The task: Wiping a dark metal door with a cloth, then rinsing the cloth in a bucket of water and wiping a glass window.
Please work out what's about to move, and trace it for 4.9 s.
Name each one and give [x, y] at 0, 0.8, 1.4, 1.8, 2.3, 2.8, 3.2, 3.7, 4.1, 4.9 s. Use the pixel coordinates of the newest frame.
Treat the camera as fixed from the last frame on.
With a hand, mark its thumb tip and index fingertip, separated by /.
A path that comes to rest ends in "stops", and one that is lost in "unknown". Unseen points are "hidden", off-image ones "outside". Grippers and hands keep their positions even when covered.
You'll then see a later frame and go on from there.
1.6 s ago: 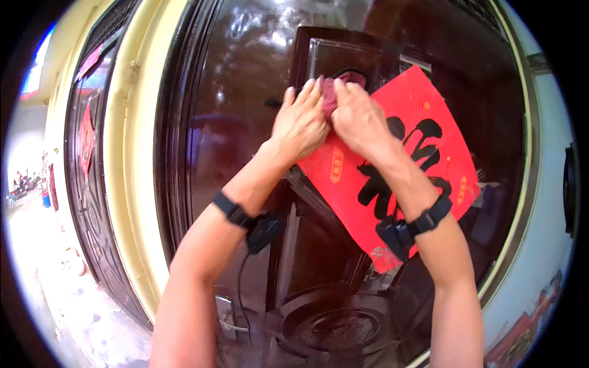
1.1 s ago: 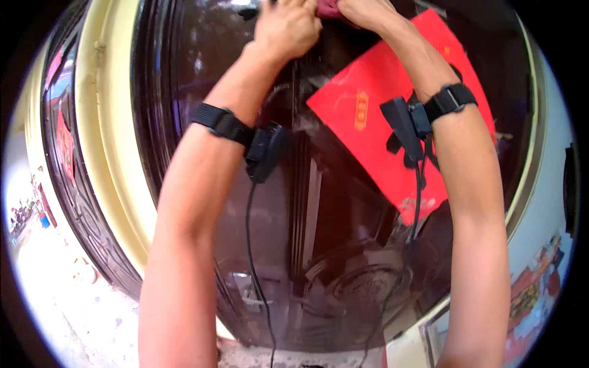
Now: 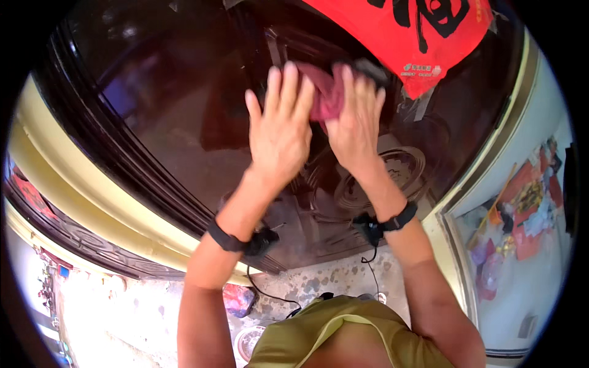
maroon and gray cloth: [328, 90] [220, 169] [327, 202] [473, 189] hidden [514, 141] [531, 115] hidden hidden [535, 179]
left hand: [300, 111]/[305, 68] [245, 195]/[217, 175] [325, 211]/[324, 197] [463, 185]/[468, 176] unknown
right hand: [325, 103]/[342, 58] [236, 190]/[228, 171] [330, 209]/[329, 191] [476, 193]/[482, 190] unknown

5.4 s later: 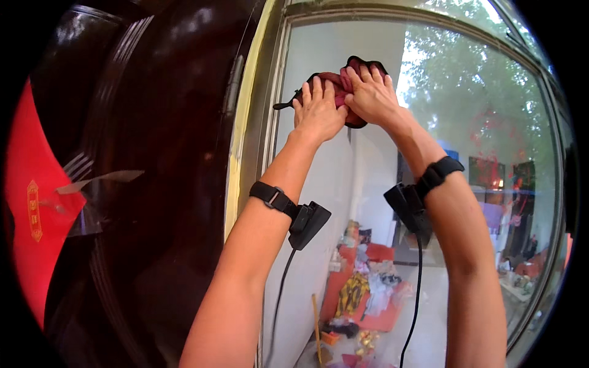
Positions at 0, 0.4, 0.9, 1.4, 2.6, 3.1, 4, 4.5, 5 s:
maroon and gray cloth: [341, 92] [322, 63] [315, 50] [426, 59] [500, 82] [430, 29] [347, 36] [336, 34] [277, 42]
left hand: [344, 106]/[326, 79] [324, 73]/[307, 55] [318, 62]/[299, 49] [433, 73]/[416, 49] [448, 109]/[441, 81] [382, 104]/[375, 75] [353, 103]/[344, 72] [339, 122]/[334, 90] [326, 125]/[331, 112]
right hand: [351, 91]/[350, 67] [327, 62]/[325, 41] [315, 44]/[319, 31] [431, 54]/[433, 41] [506, 65]/[504, 60] [415, 9]/[423, 7] [346, 32]/[352, 28] [335, 25]/[336, 10] [266, 37]/[271, 23]

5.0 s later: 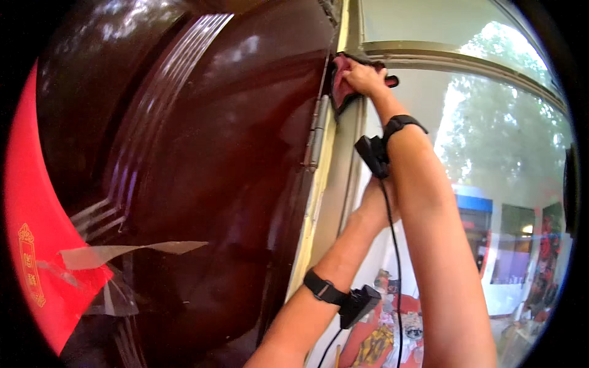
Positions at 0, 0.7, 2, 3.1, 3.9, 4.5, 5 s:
maroon and gray cloth: [352, 78] [462, 134] [497, 114] hidden [545, 124] hidden hidden
left hand: [411, 185]/[416, 169] [464, 166]/[446, 136] [511, 146]/[487, 117] unknown
right hand: [342, 71]/[346, 56] [454, 139]/[457, 126] [494, 121]/[491, 109] unknown

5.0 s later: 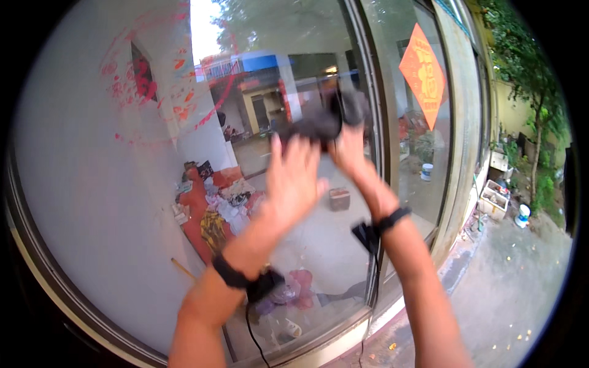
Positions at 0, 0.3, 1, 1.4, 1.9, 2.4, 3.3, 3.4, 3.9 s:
maroon and gray cloth: [327, 118] [297, 132] [207, 48] [265, 276] [162, 69] [225, 254] [218, 215] [228, 194] [150, 61]
left hand: [323, 178]/[314, 140] [295, 200]/[286, 160] [215, 100]/[192, 60] [272, 315]/[259, 298] [159, 89]/[144, 60] [245, 299]/[225, 272] [245, 262]/[215, 229] [245, 244]/[219, 210] [152, 112]/[130, 76]
right hand: [321, 124]/[330, 93] [288, 134]/[294, 103] [219, 51]/[230, 39] [269, 282]/[255, 264] [175, 67]/[154, 49] [236, 263]/[211, 246] [229, 223]/[205, 200] [239, 197]/[225, 162] [145, 72]/[145, 46]

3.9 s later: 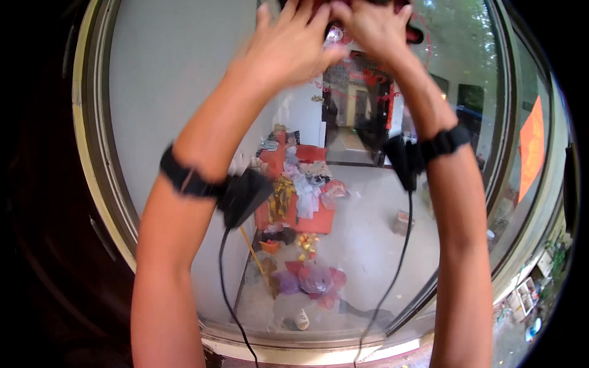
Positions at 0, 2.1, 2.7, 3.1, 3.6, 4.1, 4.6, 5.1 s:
maroon and gray cloth: [345, 11] [344, 291] [374, 249] [394, 265] [413, 281] [457, 194] [455, 251] [508, 102]
left hand: [334, 59]/[321, 12] [325, 317]/[324, 297] [358, 287]/[358, 252] [375, 297]/[370, 273] [398, 308]/[400, 283] [444, 242]/[441, 206] [448, 274]/[448, 246] [504, 137]/[498, 102]
right hand: [333, 18]/outside [335, 284]/[350, 280] [366, 246]/[388, 237] [388, 264]/[386, 244] [399, 270]/[419, 265] [442, 193]/[464, 178] [441, 246]/[462, 239] [495, 98]/[516, 96]

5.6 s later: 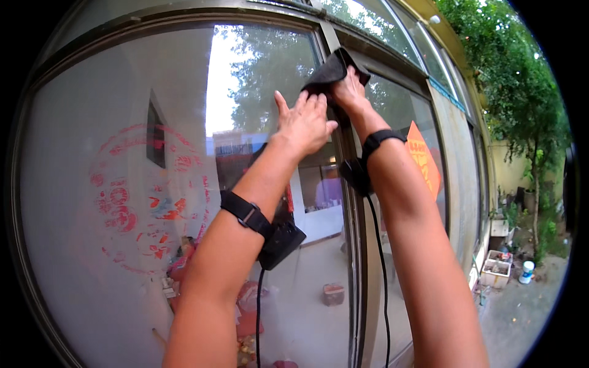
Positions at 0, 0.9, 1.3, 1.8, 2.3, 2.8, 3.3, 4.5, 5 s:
maroon and gray cloth: [335, 74] [358, 336] [343, 217] [317, 326] [267, 257] [308, 356] outside outside [358, 346]
left hand: [333, 118]/[319, 91] [331, 364]/[336, 347] [319, 268]/[317, 236] [301, 367]/[301, 345] [259, 310]/[251, 280] outside outside outside [354, 361]/[349, 350]
right hand: [324, 77]/[334, 64] [348, 329]/[372, 312] [333, 212]/[348, 186] [312, 321]/[313, 306] [260, 263]/[264, 236] [286, 358]/[300, 342] outside/[341, 367] outside [347, 340]/[358, 334]

